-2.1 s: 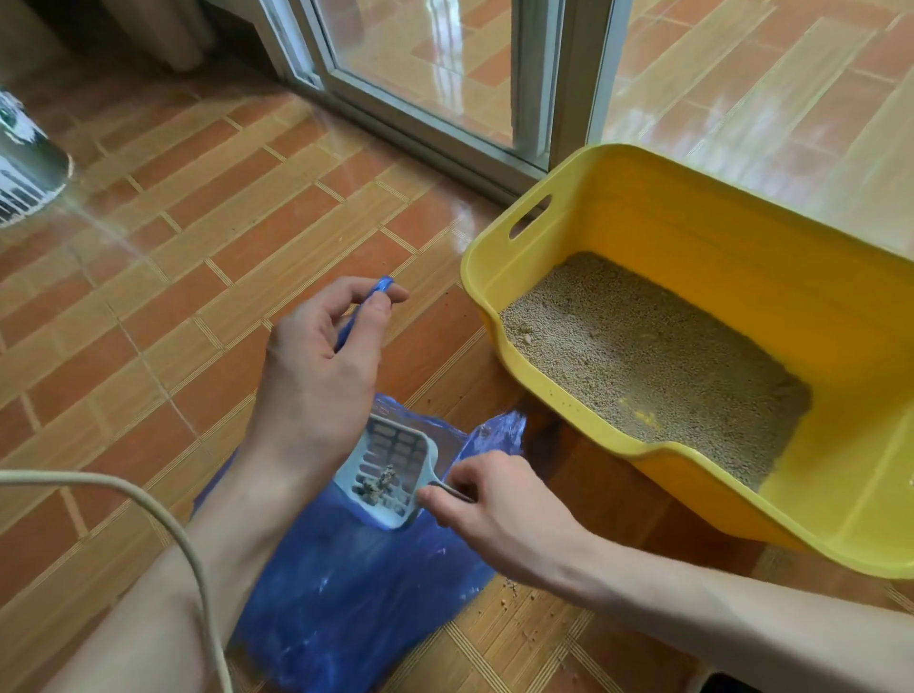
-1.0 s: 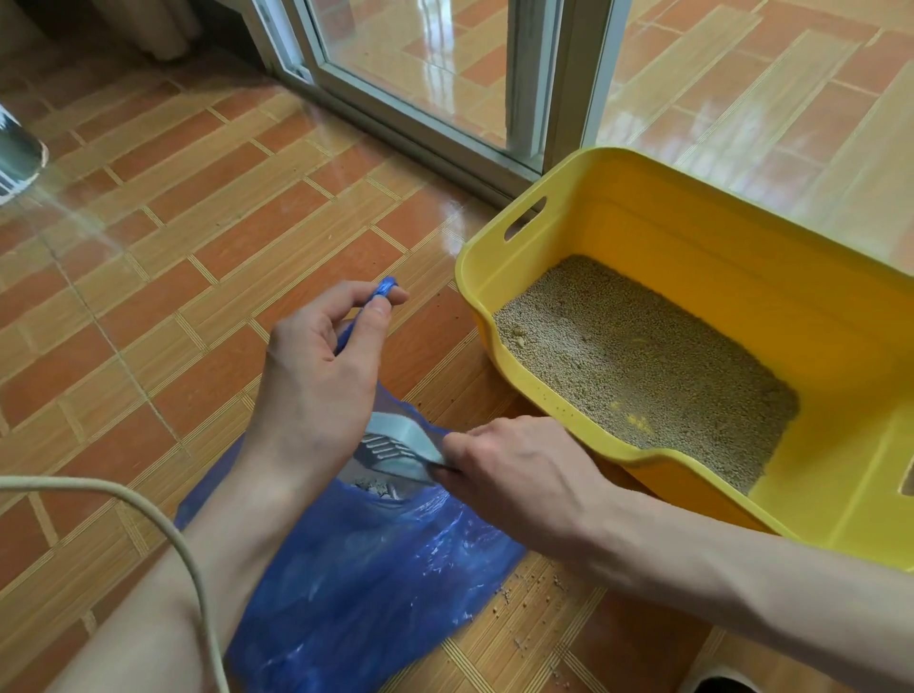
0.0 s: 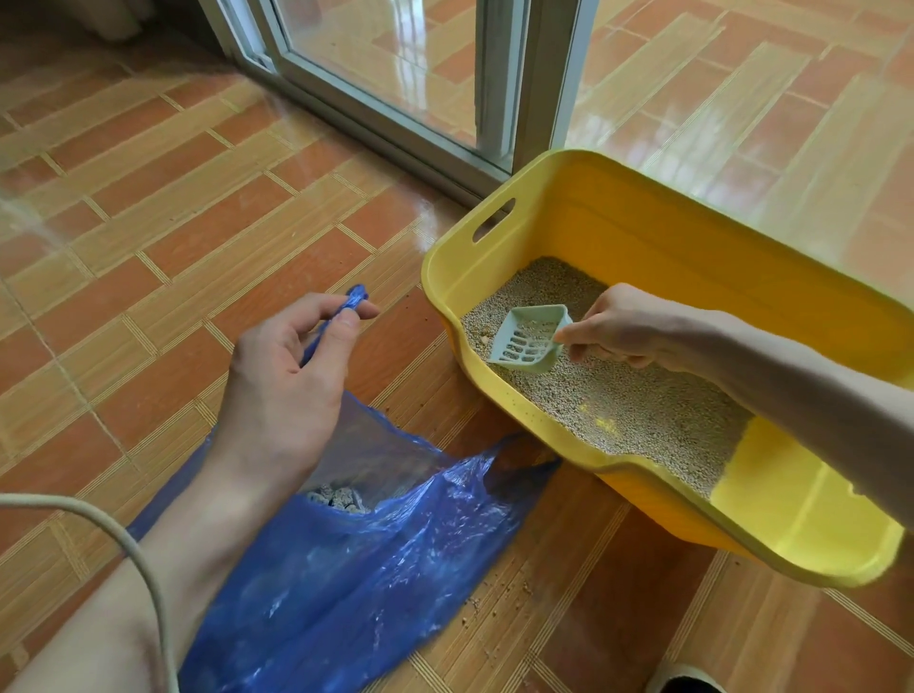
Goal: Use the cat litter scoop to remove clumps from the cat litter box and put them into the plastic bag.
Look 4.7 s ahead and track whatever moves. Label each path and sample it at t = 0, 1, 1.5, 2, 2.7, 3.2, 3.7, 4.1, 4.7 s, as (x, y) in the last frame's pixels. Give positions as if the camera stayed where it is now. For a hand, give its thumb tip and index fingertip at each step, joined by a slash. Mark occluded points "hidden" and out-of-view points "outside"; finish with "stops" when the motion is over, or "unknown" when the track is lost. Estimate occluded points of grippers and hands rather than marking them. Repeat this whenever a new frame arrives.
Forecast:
light blue litter scoop: (533, 339) (511, 334) (543, 326) (576, 329) (490, 398) (355, 501) (313, 486) (313, 469) (466, 461)
blue plastic bag: (350, 557) (351, 556) (356, 558) (362, 555) (332, 577) (305, 615) (290, 610) (292, 614) (316, 600)
left hand: (348, 310)/(379, 311) (350, 310)/(382, 312) (357, 307)/(388, 309) (362, 311)/(391, 314) (337, 308)/(371, 313) (306, 321)/(340, 323) (298, 317)/(332, 319) (287, 321)/(325, 317) (331, 297)/(366, 304)
right hand: (554, 338)/(571, 361) (530, 349)/(535, 380) (570, 349)/(568, 384) (596, 352)/(590, 387) (542, 393)/(567, 447) (405, 481)/(441, 523) (357, 477)/(399, 478) (368, 453)/(388, 458) (530, 454)/(553, 446)

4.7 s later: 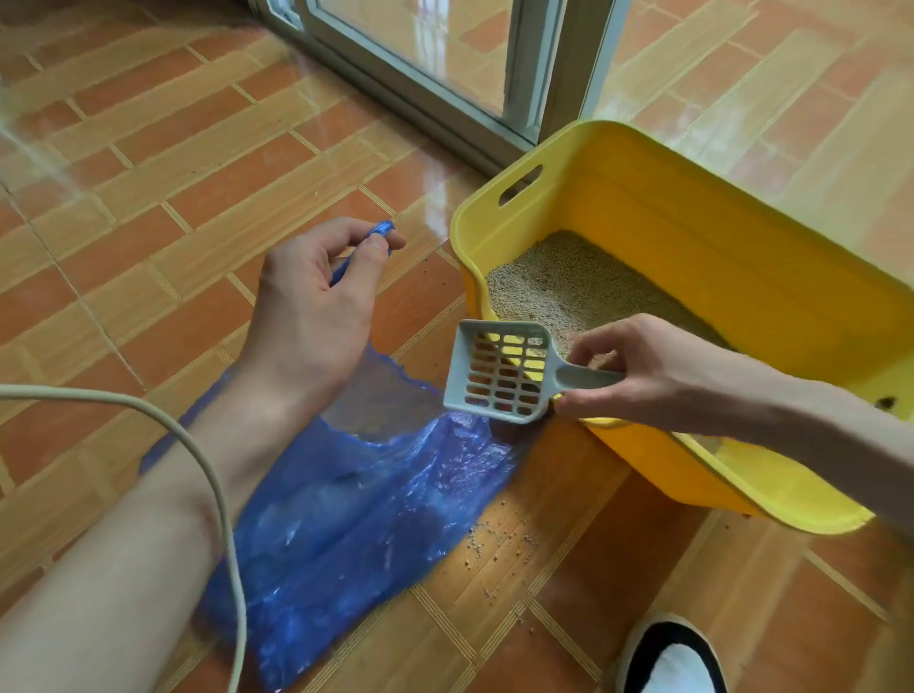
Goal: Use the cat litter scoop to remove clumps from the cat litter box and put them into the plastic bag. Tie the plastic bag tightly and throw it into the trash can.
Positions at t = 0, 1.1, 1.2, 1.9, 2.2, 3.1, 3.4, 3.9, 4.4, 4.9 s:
light blue litter scoop: (507, 372) (738, 394) (741, 400) (733, 415) stops
blue plastic bag: (350, 507) (396, 490) (392, 493) (369, 486) (356, 493) (340, 513) (319, 517) (179, 580) outside outside
left hand: (376, 233)/(406, 244) (452, 253)/(476, 268) (453, 250)/(475, 267) (433, 258)/(455, 274) (411, 255)/(434, 269) (357, 253)/(387, 269) (288, 231)/(314, 266) (14, 199)/(74, 253) outside unknown
right hand: (547, 398)/(569, 394) (778, 416)/(816, 415) (787, 424)/(831, 421) (673, 334)/(717, 337) (516, 350)/(528, 340) (475, 371)/(486, 378) (462, 376)/(446, 366) (249, 305)/(262, 281) outside outside

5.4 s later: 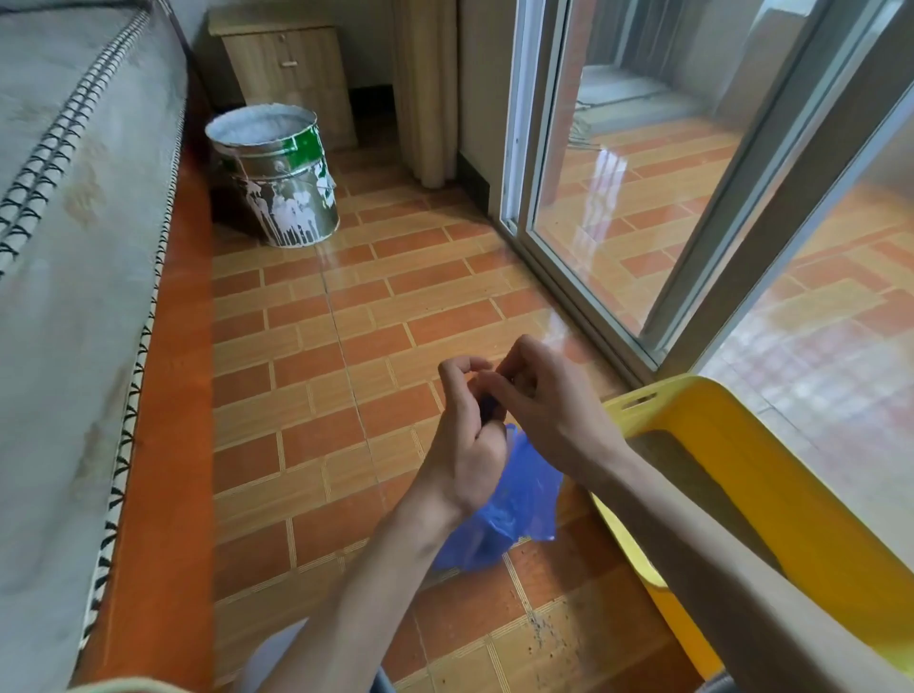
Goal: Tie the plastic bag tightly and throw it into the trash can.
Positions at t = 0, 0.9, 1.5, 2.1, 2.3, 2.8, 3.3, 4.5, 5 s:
blue plastic bag: (507, 503) (486, 550) (474, 523) (469, 523) (473, 524) (502, 504) (502, 464) (480, 485) (490, 485)
left hand: (493, 418)/(492, 378) (562, 476)/(548, 450) (484, 405)/(513, 440) (515, 439)/(519, 431) (506, 458)/(513, 421) (480, 423)/(503, 411) (471, 380)/(464, 405) (433, 443)/(408, 476) (417, 454)/(391, 482)
right hand: (486, 375)/(505, 386) (524, 311)/(471, 350) (507, 396)/(509, 412) (522, 372)/(519, 398) (490, 384)/(477, 422) (504, 373)/(487, 405) (532, 354)/(538, 395) (559, 397)/(572, 428) (596, 398)/(606, 425)

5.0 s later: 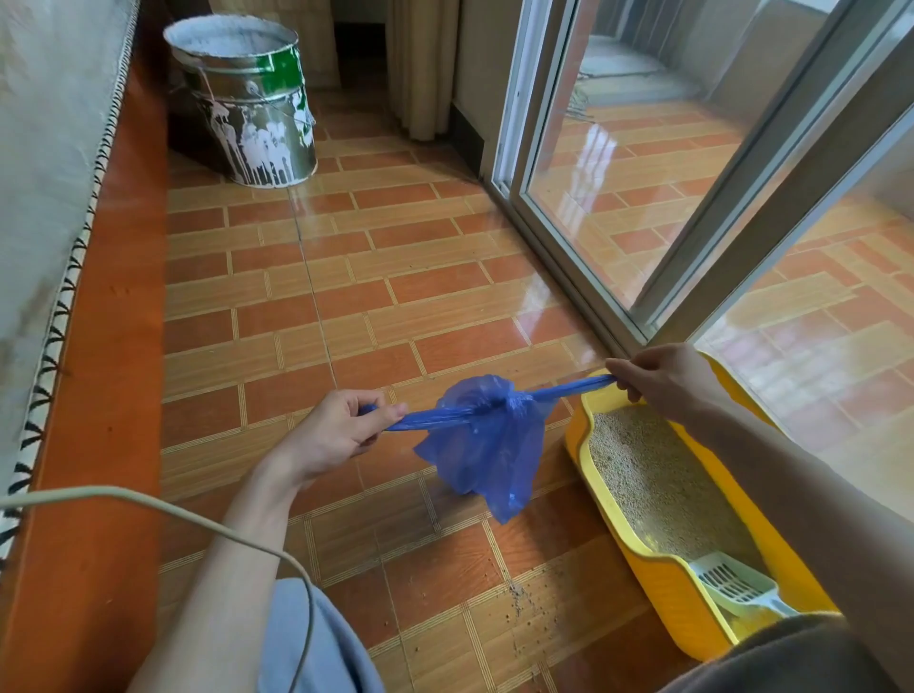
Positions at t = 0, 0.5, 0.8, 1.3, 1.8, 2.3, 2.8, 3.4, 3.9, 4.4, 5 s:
blue plastic bag: (488, 444) (490, 458) (486, 461) (480, 461) (514, 437) (523, 419) (511, 375) hidden hidden hidden hidden
left hand: (409, 406)/(377, 436) (395, 424)/(362, 446) (388, 420)/(362, 445) (412, 355)/(416, 381) (513, 343)/(526, 352) (530, 330)/(541, 330) (490, 326)/(506, 320) unknown
right hand: (608, 357)/(616, 387) (631, 381)/(643, 405) (639, 394)/(651, 415) (618, 372)/(625, 389) (568, 327)/(543, 334) (554, 327)/(543, 291) (512, 332)/(503, 321) unknown

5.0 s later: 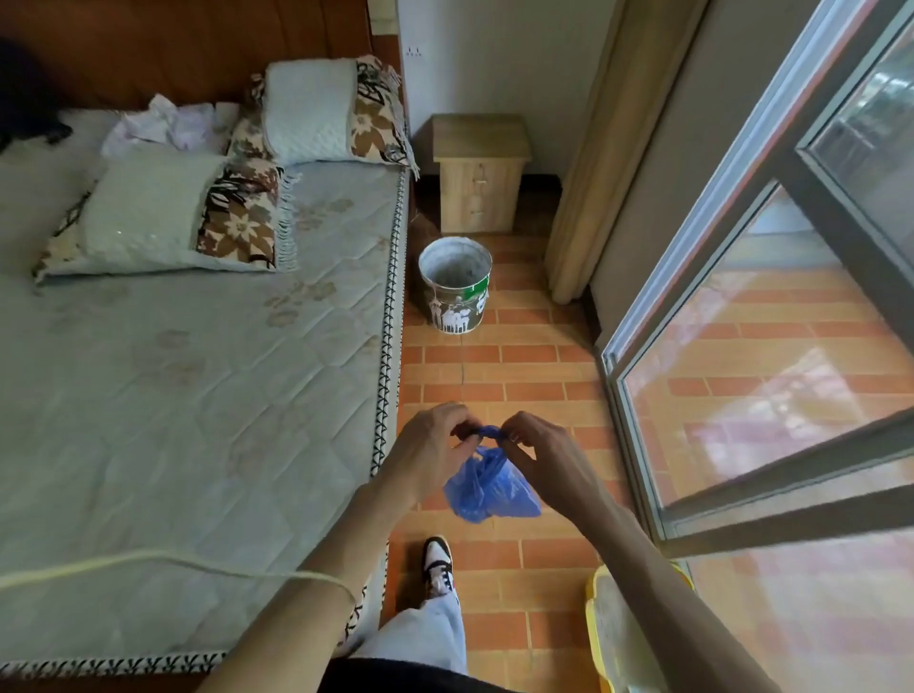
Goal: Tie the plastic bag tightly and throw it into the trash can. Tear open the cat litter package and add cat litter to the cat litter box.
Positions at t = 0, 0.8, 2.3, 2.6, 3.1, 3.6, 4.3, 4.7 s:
blue plastic bag: (490, 484) (463, 269) (449, 172) (449, 203) (445, 248) (446, 242) (450, 121) hidden
left hand: (476, 436)/(479, 431) (459, 244)/(460, 241) (444, 174)/(447, 168) (443, 206)/(444, 201) (440, 247)/(440, 245) (443, 243)/(441, 240) (457, 115)/(453, 114) (512, 78)/(514, 74)
right hand: (502, 442)/(504, 440) (479, 247)/(479, 242) (461, 173)/(462, 170) (458, 205)/(458, 201) (452, 246)/(452, 247) (453, 240)/(452, 236) (475, 101)/(488, 105) (527, 88)/(553, 83)

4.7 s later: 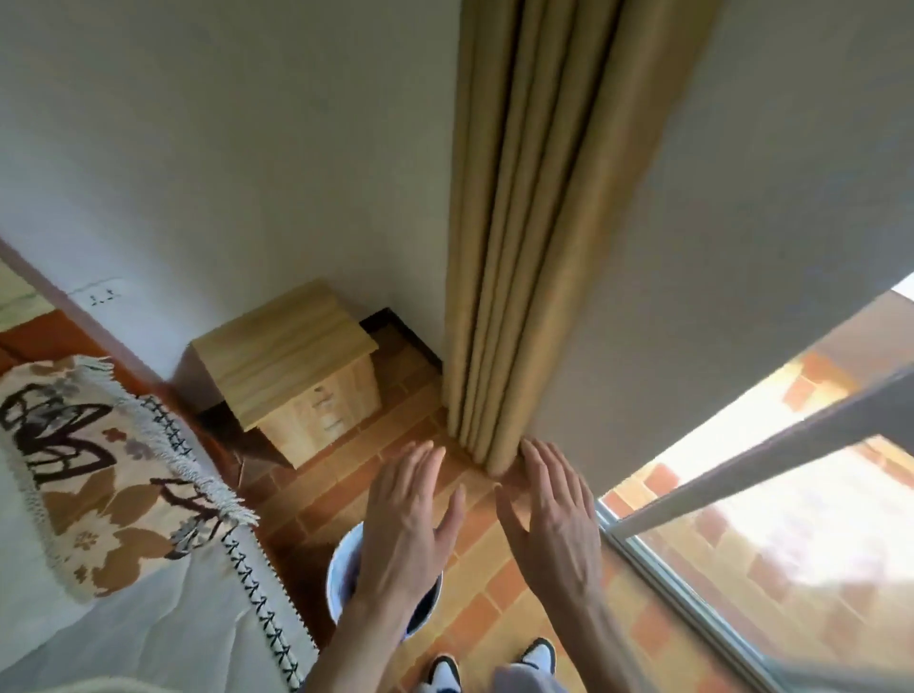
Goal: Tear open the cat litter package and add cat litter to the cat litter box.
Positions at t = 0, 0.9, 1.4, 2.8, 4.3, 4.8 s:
left hand: (458, 486)/(440, 451) outside outside unknown
right hand: (500, 493)/(529, 446) outside unknown

